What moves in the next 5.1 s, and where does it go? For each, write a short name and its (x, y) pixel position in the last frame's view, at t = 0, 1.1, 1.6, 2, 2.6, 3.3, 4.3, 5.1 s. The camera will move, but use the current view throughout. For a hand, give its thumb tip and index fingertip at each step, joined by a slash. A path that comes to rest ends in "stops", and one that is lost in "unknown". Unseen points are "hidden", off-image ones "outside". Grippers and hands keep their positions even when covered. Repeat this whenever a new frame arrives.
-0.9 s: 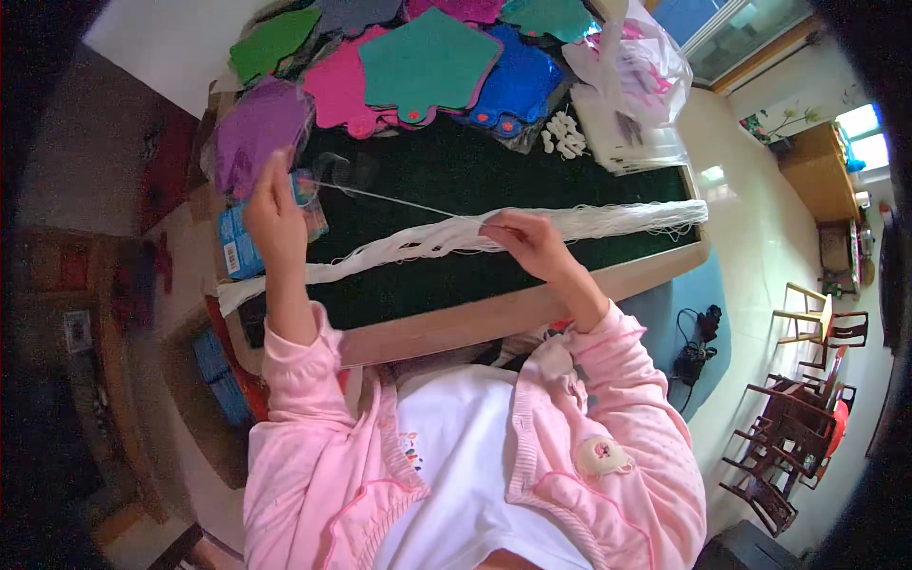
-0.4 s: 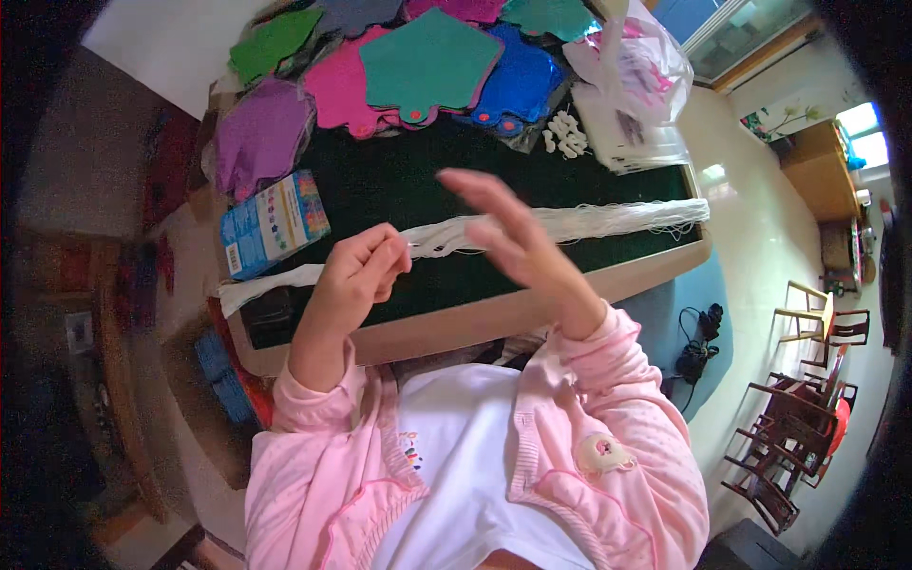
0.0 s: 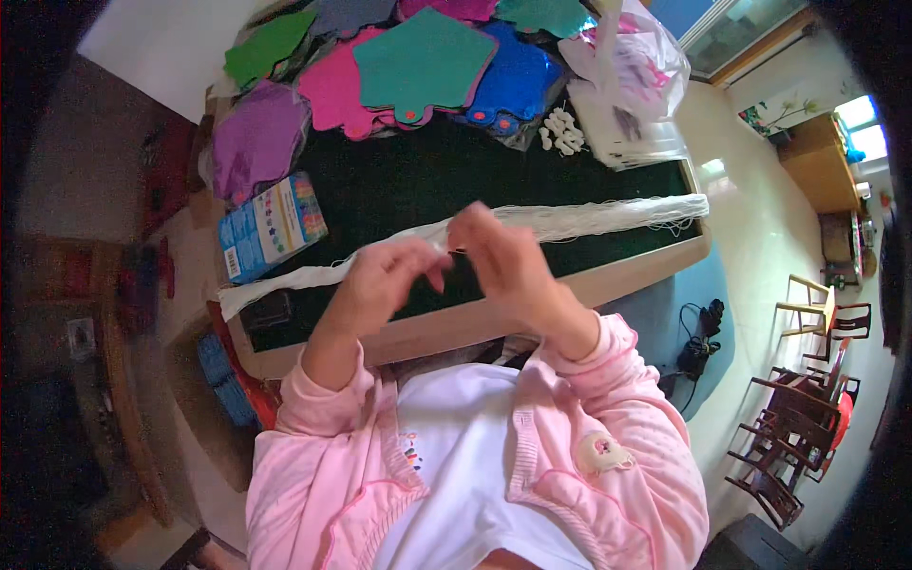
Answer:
single white string: (449, 252) (444, 249) (426, 245) (432, 266) (444, 262) (433, 267) (447, 247) (504, 185)
left hand: (426, 251)/(436, 267) (443, 275)/(460, 276) (424, 254)/(435, 246) (424, 276)/(428, 263) (438, 274)/(443, 262) (419, 249)/(422, 238) (438, 254)/(442, 254) (448, 252)/(449, 245)
right hand: (468, 235)/(459, 239) (463, 284)/(458, 277) (445, 274)/(440, 267) (441, 267)/(438, 259) (451, 269)/(450, 261) (448, 276)/(447, 269) (453, 240)/(452, 231) (463, 248)/(463, 242)

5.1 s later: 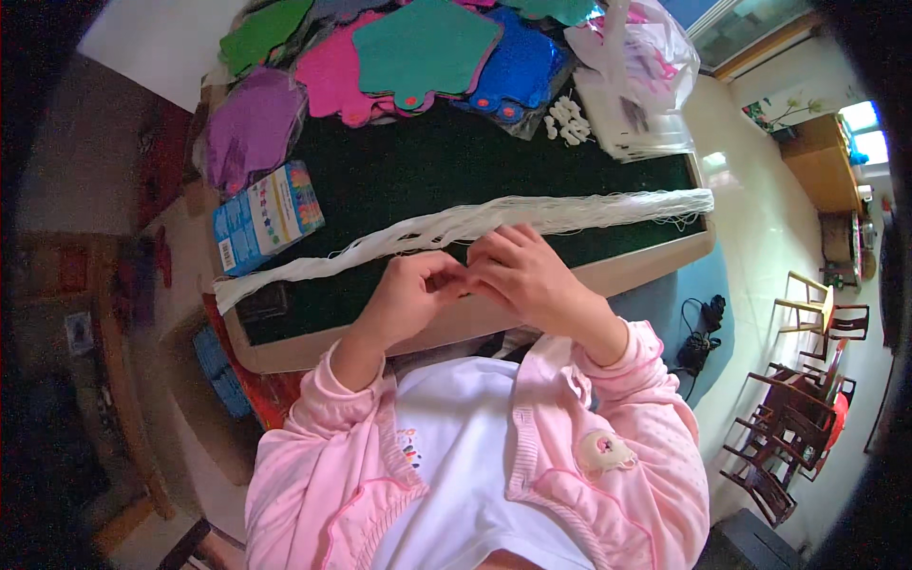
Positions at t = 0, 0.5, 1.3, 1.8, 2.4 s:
single white string: (524, 197) (553, 163) (566, 163) stops
single white string: hidden hidden hidden (478, 254) (489, 298)
left hand: (459, 278)/(460, 270) (479, 287)/(484, 277) (466, 262)/(481, 239) (470, 261)/(463, 253) (477, 288)/(468, 283)
right hand: (479, 279)/(479, 273) (564, 169)/(567, 165) (541, 218)/(542, 211) (494, 256)/(492, 248) (507, 259)/(496, 251)

